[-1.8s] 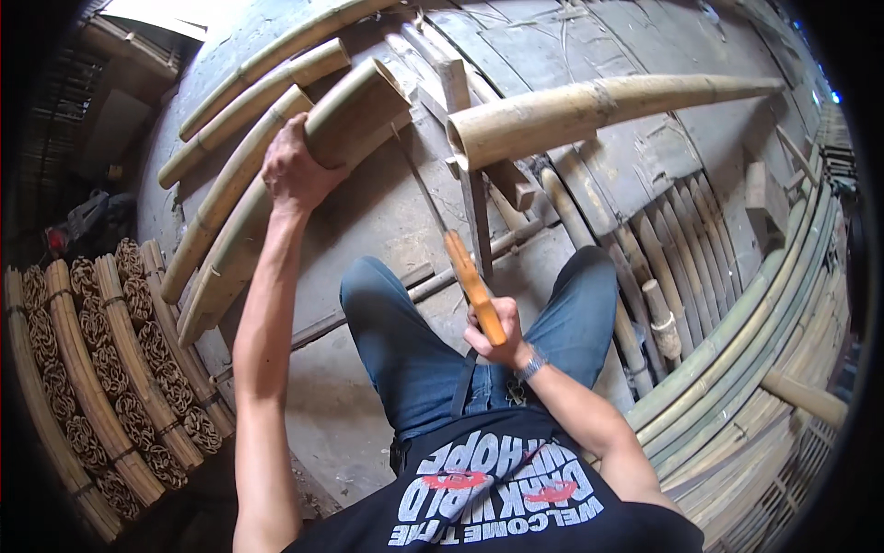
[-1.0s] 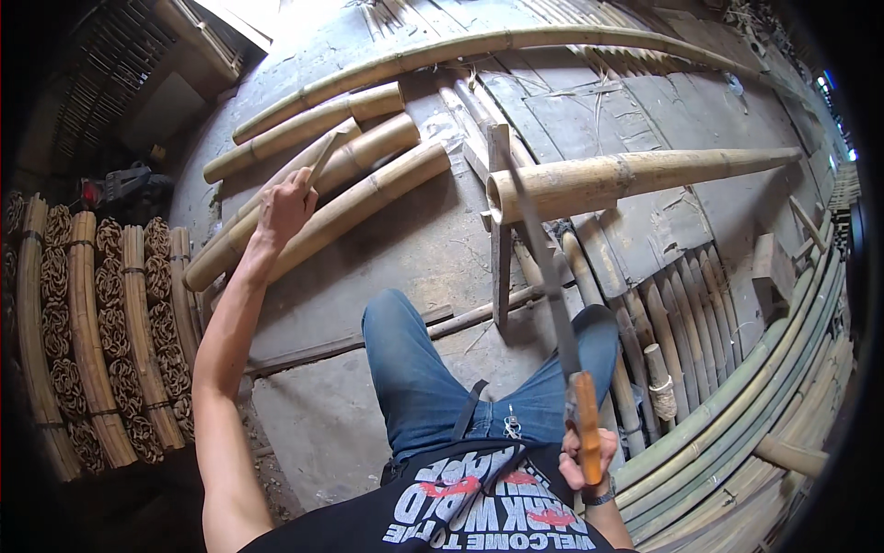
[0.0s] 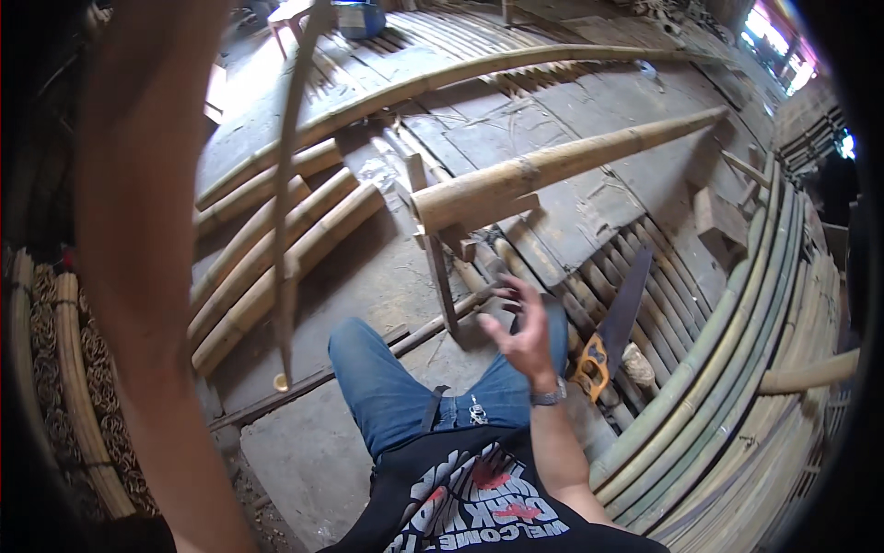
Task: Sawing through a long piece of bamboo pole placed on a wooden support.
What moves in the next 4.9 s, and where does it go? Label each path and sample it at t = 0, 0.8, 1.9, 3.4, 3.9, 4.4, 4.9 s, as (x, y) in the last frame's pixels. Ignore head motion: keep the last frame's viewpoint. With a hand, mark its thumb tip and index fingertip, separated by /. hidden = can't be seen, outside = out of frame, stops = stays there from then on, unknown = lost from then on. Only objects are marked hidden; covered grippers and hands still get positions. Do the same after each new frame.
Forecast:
long thick bamboo pole: (566, 159) (566, 159) (514, 153) (324, 247) (334, 245) (358, 234) (367, 229)
thin bamboo measuring stick: (289, 131) (517, 210) (457, 277) (315, 269) (304, 277) (328, 266) (349, 259)
left hand: outside (455, 319)/(447, 313) (333, 212)/(341, 217) (178, 357)/(186, 334) (170, 346)/(174, 343) (171, 327)/(173, 341) (171, 327)/(174, 341)
right hand: (489, 317)/(509, 278) (510, 206)/(509, 203) (450, 272)/(445, 269) (379, 228)/(378, 228) (330, 251)/(330, 255) (344, 246)/(344, 263) (373, 243)/(376, 257)

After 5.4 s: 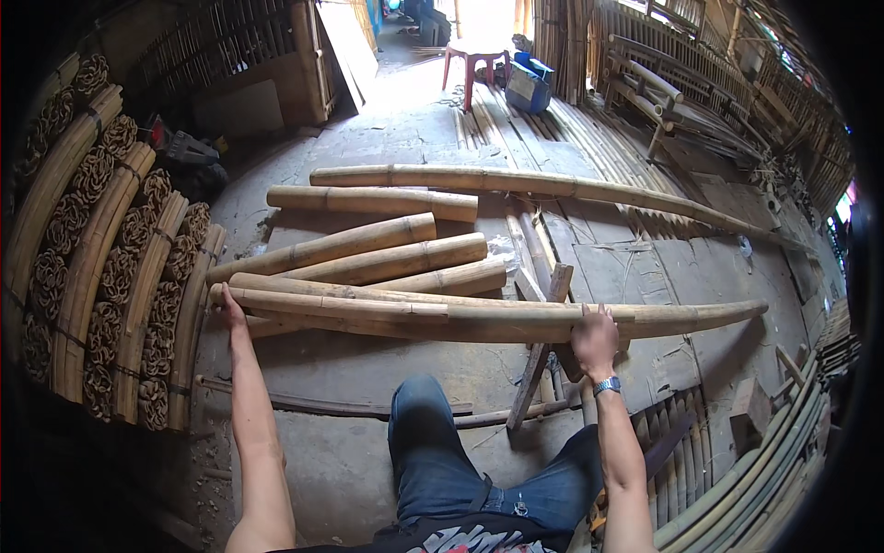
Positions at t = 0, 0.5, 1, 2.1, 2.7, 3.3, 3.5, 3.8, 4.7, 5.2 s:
long thick bamboo pole: (497, 312) (491, 315) (460, 310) (455, 319) (514, 318) (449, 317) (451, 317) (485, 322) (515, 322) (520, 317)
thin bamboo measuring stick: (435, 311) (436, 314) (402, 309) (393, 301) (430, 312) (392, 303) (395, 300) (425, 304) (426, 308) (382, 299)
left hand: (223, 278)/(216, 297) (233, 289)/(218, 293) (389, 331)/(391, 329) (230, 279)/(214, 283) (312, 315)/(278, 334) (328, 277)/(324, 284) (334, 275)/(327, 283) (395, 299)/(349, 269) (464, 321)/(489, 292) (333, 322)/(355, 277)
right hand: (573, 328)/(584, 302) (571, 354)/(586, 303) (580, 333)/(590, 294) (575, 341)/(590, 300) (575, 330)/(581, 298) (581, 336)/(591, 295) (579, 339)/(592, 296) (578, 329)/(584, 299) (569, 336)/(581, 301) (457, 316)/(465, 287)

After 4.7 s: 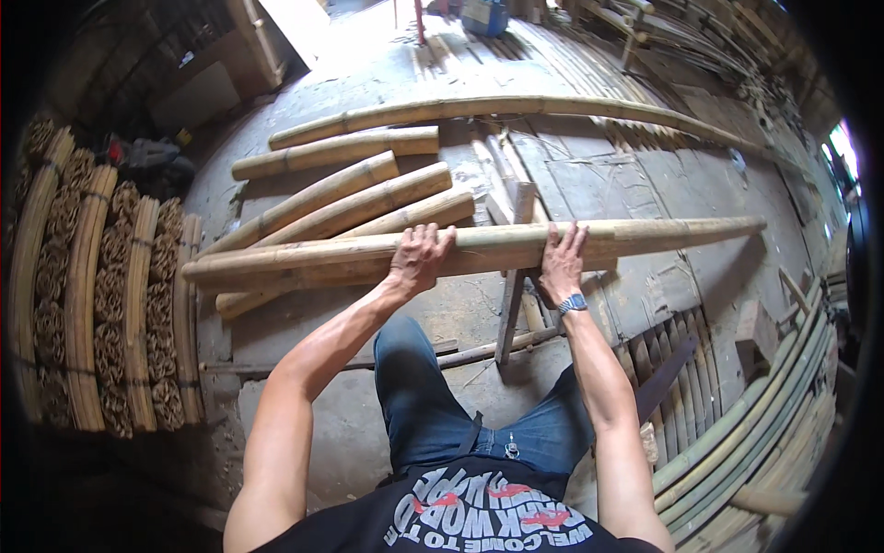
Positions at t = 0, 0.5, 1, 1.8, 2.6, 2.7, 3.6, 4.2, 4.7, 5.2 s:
hand saw with orange handle: (658, 384) (658, 384) (658, 384) (644, 399) (641, 397) (645, 398) (550, 293) (543, 301) (595, 313) (651, 335)
long thick bamboo pole: (483, 250) (480, 244) (484, 246) (508, 242) (497, 242) (486, 241) (479, 244) (465, 250) (492, 233) (483, 221)
thin bamboo measuring stick: (387, 249) (333, 248) (337, 252) (365, 254) (348, 254) (340, 256) (337, 256) (338, 256) (344, 246) (334, 240)
left hand: (427, 256)/(448, 222) (294, 281)/(303, 232) (300, 288)/(310, 240) (313, 294)/(329, 239) (436, 260)/(474, 218) (434, 262)/(474, 218) (434, 268)/(476, 219) (359, 271)/(357, 273) (338, 236)/(348, 235) (331, 223)/(340, 224)
right hand: (547, 259)/(554, 220) (415, 252)/(417, 221) (415, 260)/(417, 227) (578, 457)/(601, 446) (590, 437)/(600, 429) (609, 432)/(615, 434) (541, 364)/(538, 373) (560, 388)/(554, 394) (554, 375)/(553, 383) (565, 373)/(563, 379)

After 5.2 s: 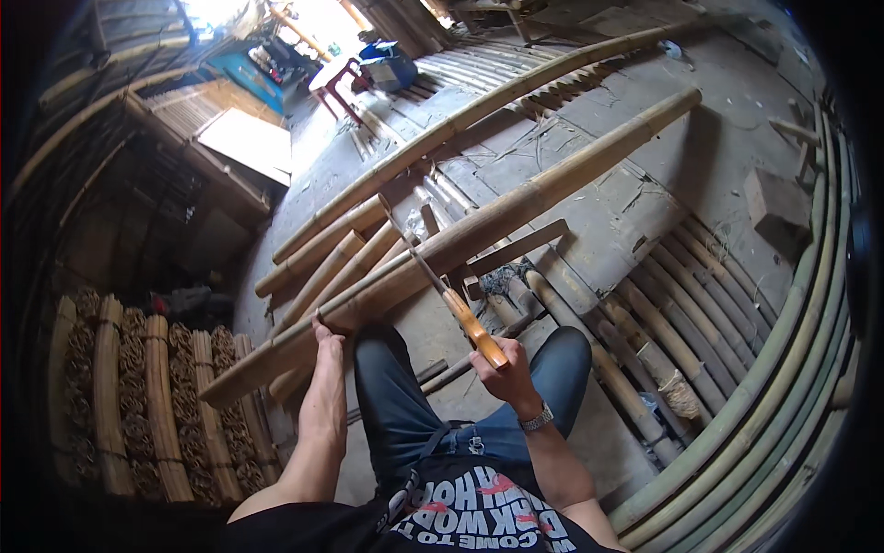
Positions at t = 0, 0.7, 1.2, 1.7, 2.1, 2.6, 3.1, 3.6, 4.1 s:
hand saw with orange handle: (439, 283) (450, 287) (470, 282) (484, 279) (492, 278) (475, 278) (473, 284) (479, 280) (484, 276)
long thick bamboo pole: (449, 249) (444, 268) (417, 287) (410, 316) stops
thin bamboo measuring stick: (325, 311) (327, 320) (268, 350) (370, 344) (438, 336) (412, 339) (425, 338) (373, 364) (377, 394)
left hand: (314, 300)/(327, 298) (332, 303)/(348, 320) (335, 306)/(329, 304) (359, 352)/(366, 355) (374, 348)/(368, 347) (321, 364)/(329, 336) (336, 369)/(346, 352) (394, 358)/(387, 352) (392, 374)/(393, 371)
right hand: (475, 349)/(484, 355) (490, 360)/(496, 371) (528, 349)/(531, 350) (540, 354)/(544, 360) (548, 349)/(551, 357) (522, 356)/(532, 346) (513, 363)/(520, 357) (520, 360)/(530, 351) (519, 374)/(530, 371)

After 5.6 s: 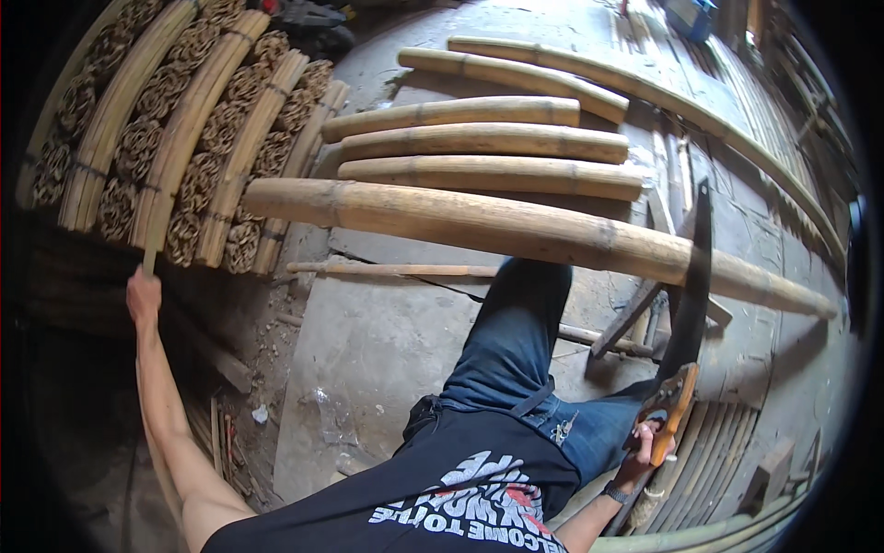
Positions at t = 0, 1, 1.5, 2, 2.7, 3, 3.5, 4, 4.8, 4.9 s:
hand saw with orange handle: (687, 325) (681, 350) (681, 349) (679, 351) (678, 352) (680, 342) (680, 349) (718, 369) (686, 455) (678, 452)
long thick bamboo pole: (532, 232) (532, 232) (532, 232) (532, 232) (532, 232) (532, 232) (595, 243) (620, 230) stops
thin bamboo measuring stick: (149, 263) (476, 199) (499, 199) (479, 192) (471, 193) (467, 194) (482, 201) (499, 198) (501, 188) (503, 187)
left hand: (152, 274)/(150, 267) (554, 205)/(556, 199) (569, 219)/(572, 212) (542, 206)/(545, 197) (540, 209)/(537, 200) (540, 206)/(538, 193) (557, 234)/(558, 189) (556, 232)/(565, 192) (560, 227)/(579, 190) (564, 223)/(582, 188)
right hand: (645, 423)/(650, 423) (638, 437)/(641, 437) (634, 438)/(639, 438) (632, 438)/(637, 439) (635, 438)/(636, 440) (637, 436)/(639, 438) (629, 435)/(631, 435) (657, 437)/(662, 438) (644, 456)/(651, 462) (636, 451)/(648, 451)

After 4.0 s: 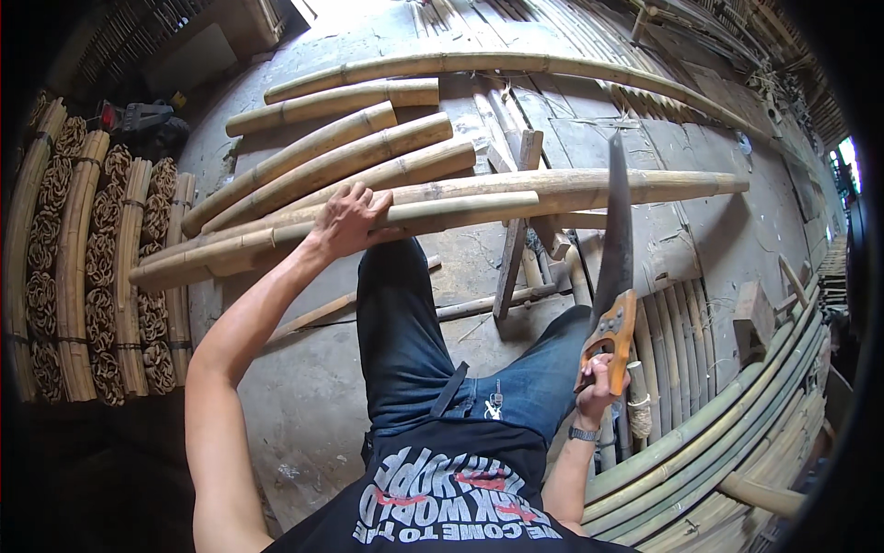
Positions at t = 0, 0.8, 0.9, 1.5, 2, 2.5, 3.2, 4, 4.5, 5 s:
hand saw with orange handle: (615, 270) (646, 356) (637, 358) (643, 344) (643, 344) (643, 344) (643, 344) (635, 340) (669, 319) (551, 232)
long thick bamboo pole: (463, 198) (460, 193) (454, 192) (415, 220) (428, 230) (502, 219) (519, 216) (511, 242) (443, 239) (466, 222)
thin bamboo measuring stick: (331, 224) (331, 214) (333, 212) (326, 218) (342, 235) (340, 238) (359, 229) (345, 232) (328, 237) (337, 240)
left hand: (396, 229)/(389, 190) (399, 223)/(403, 182) (401, 218)/(405, 179) (408, 219)/(407, 180) (424, 249)/(448, 186) (387, 264)/(413, 198) (438, 244)/(470, 182) (453, 233)/(485, 174) (465, 226)/(493, 178) (458, 231)/(488, 180)
right hand: (597, 359)/(603, 357) (608, 379)/(618, 380) (597, 379)/(610, 372) (459, 222)/(438, 174) (493, 218)/(484, 181) (461, 243)/(458, 182) (550, 200)/(560, 186) (598, 365)/(600, 361) (639, 378)/(630, 389) (569, 308)/(570, 325)

